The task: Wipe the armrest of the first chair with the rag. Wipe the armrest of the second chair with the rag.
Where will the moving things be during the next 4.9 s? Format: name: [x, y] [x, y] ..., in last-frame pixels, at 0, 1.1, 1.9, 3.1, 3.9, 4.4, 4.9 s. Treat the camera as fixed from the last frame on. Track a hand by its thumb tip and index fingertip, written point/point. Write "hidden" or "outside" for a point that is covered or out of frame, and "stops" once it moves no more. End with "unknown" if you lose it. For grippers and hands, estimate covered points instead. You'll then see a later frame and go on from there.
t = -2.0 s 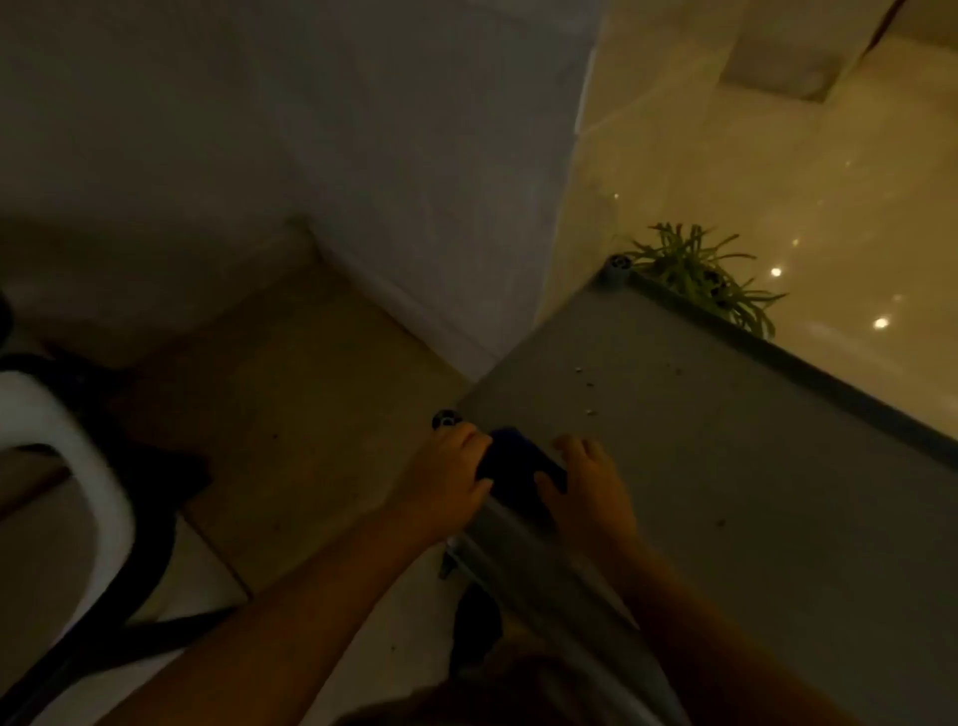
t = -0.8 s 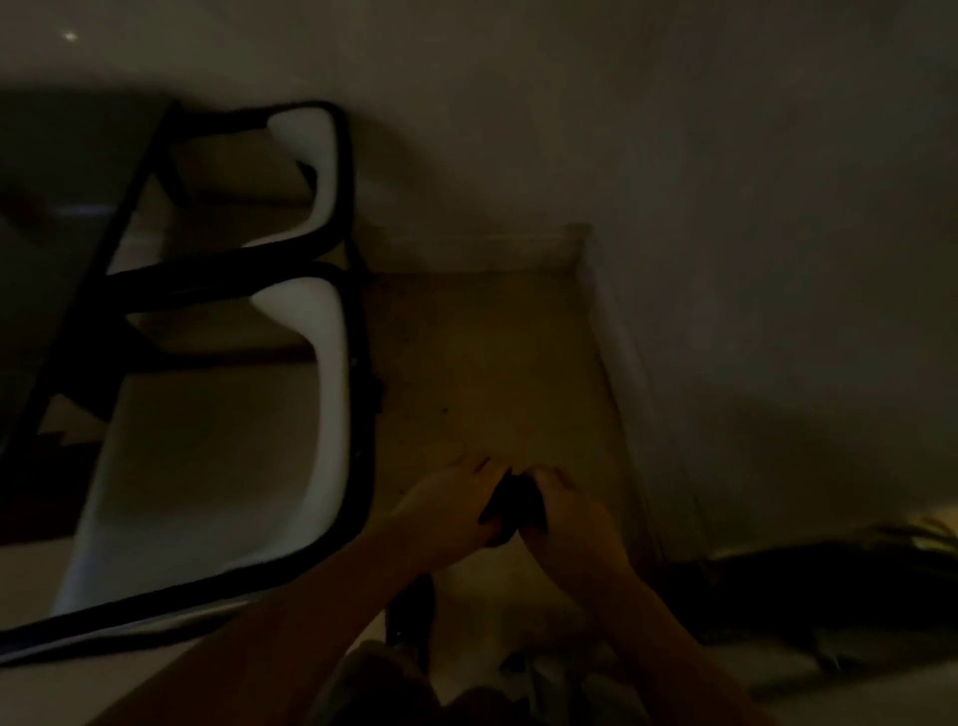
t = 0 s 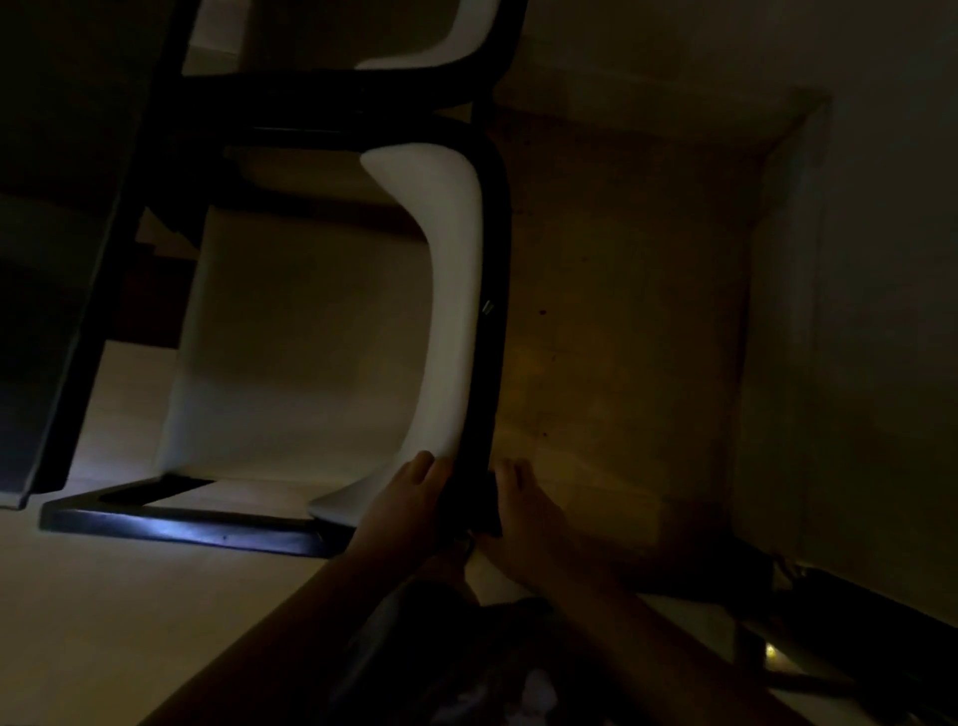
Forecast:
dark blue rag: [474, 503] [493, 104] [496, 376] [621, 167] outside outside outside
left hand: [460, 522]/[450, 480] [480, 100]/[473, 84] [477, 382]/[475, 357] [627, 173]/[602, 164] outside outside outside
right hand: [464, 522]/[484, 468] [493, 116]/[503, 69] [487, 383]/[487, 369] [622, 177]/[631, 166] outside outside outside

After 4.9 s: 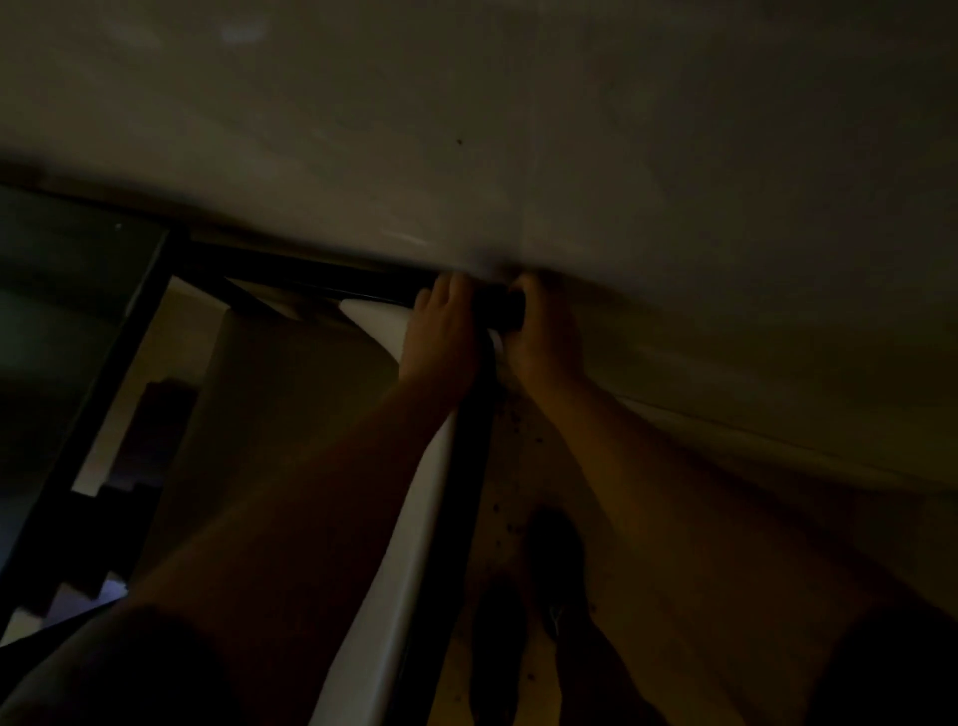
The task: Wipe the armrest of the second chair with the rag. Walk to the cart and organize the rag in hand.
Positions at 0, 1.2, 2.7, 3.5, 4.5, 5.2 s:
dark blue rag: [498, 308] outside hidden hidden hidden hidden
left hand: [473, 322]/[476, 288] outside unknown
right hand: [502, 320]/[511, 303] outside unknown

